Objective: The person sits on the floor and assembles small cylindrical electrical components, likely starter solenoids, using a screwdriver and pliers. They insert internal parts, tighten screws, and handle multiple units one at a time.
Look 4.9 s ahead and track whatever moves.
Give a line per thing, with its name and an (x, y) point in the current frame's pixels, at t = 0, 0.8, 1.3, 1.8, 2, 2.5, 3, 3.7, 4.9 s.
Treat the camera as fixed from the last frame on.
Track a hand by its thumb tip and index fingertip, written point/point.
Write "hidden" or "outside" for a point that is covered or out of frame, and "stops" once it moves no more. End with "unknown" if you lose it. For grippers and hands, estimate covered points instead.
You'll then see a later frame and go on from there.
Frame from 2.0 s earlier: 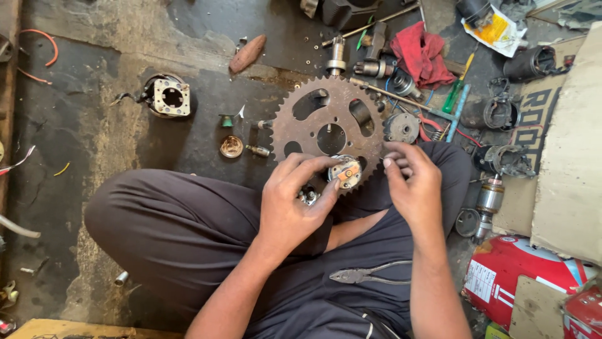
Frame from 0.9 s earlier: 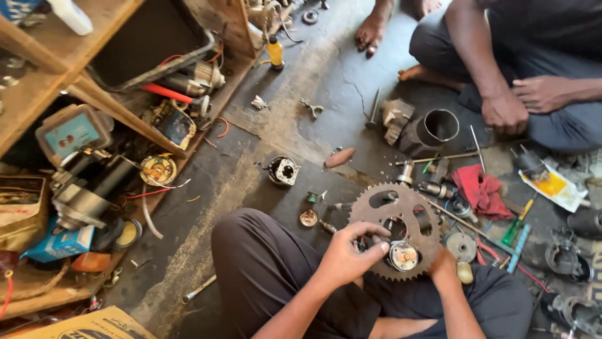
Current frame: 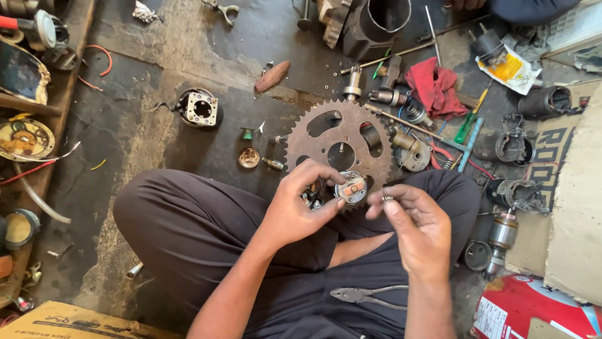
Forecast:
small metal spring: (388, 199) (364, 188) (366, 189) (368, 188) (369, 188) (364, 190) (368, 186) (365, 189) (361, 188)
left hand: (338, 202)/(337, 181) (335, 160)/(329, 141) (346, 152)/(341, 129) (350, 150)/(344, 131) (348, 153)/(340, 132) (354, 207)/(354, 178) (349, 203)/(350, 177) (346, 203)/(348, 180) (353, 200)/(355, 181)
right hand: (389, 206)/(386, 192) (368, 195)/(372, 181) (367, 197)/(371, 182) (367, 196)/(371, 182) (367, 196)/(370, 181) (368, 200)/(374, 183) (369, 194)/(373, 177) (367, 196)/(369, 183) (365, 194)/(371, 184)

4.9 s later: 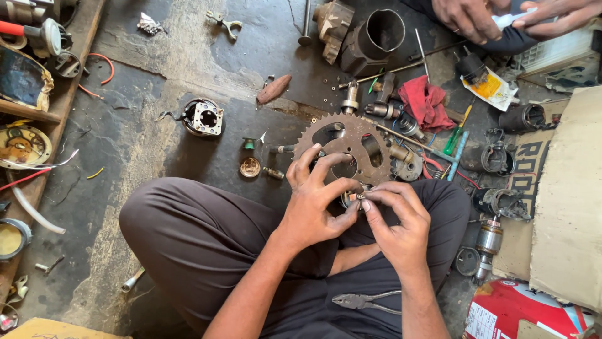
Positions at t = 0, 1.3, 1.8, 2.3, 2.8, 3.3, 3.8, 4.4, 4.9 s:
metal pliers: (367, 301) (367, 301) (367, 301) (367, 301) (367, 301) (367, 301) (367, 301) (367, 301) (350, 300)
small white glue bottle: (508, 20) (508, 20) (508, 20) (508, 20) (508, 20) (508, 20) (416, 103) (445, 233) (537, 274)
small metal spring: (361, 196) (361, 197) (363, 196) (364, 197) (365, 196) (329, 188) hidden hidden hidden
left hand: (353, 208)/(355, 189) (353, 209)/(357, 190) (357, 209)/(358, 189) (357, 209)/(359, 190) (355, 209)/(358, 190) (329, 195)/(328, 186) (304, 184)/(311, 183) (436, 254)/(437, 207) (471, 262)/(461, 252)
right hand: (365, 202)/(371, 193) (365, 203)/(371, 194) (365, 202)/(373, 194) (369, 204)/(374, 193) (375, 202)/(378, 193) (427, 146)/(435, 133) (407, 115)/(417, 96) (408, 246)/(423, 226) (375, 323)/(365, 295)

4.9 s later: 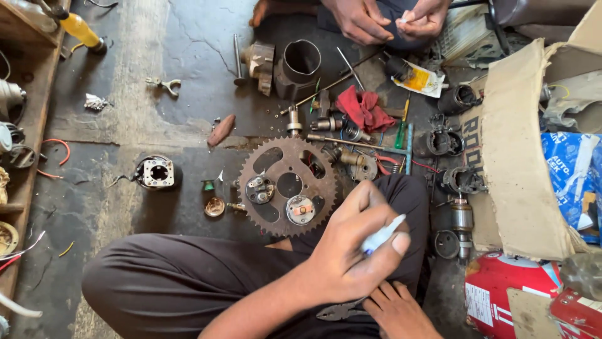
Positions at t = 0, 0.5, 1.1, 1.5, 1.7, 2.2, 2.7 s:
metal pliers: (350, 311) (414, 258) (411, 239) (417, 246) (428, 266) (443, 220) (430, 259)
small white glue bottle: (379, 237) (331, 224) (331, 222) (340, 248) (329, 278) (338, 264) (347, 257)
left hand: (407, 242)/(401, 235) (367, 215)/(371, 198) (357, 218)/(374, 190) (379, 245)/(380, 225) (378, 291)/(386, 283) (388, 270)/(391, 256) (383, 239)/(391, 221)
right hand: (381, 328)/(365, 302) (430, 300)/(422, 281) (420, 275)/(418, 239) (439, 274)/(426, 250) (445, 276)/(439, 264) (442, 280)/(418, 240) (436, 290)/(427, 252)

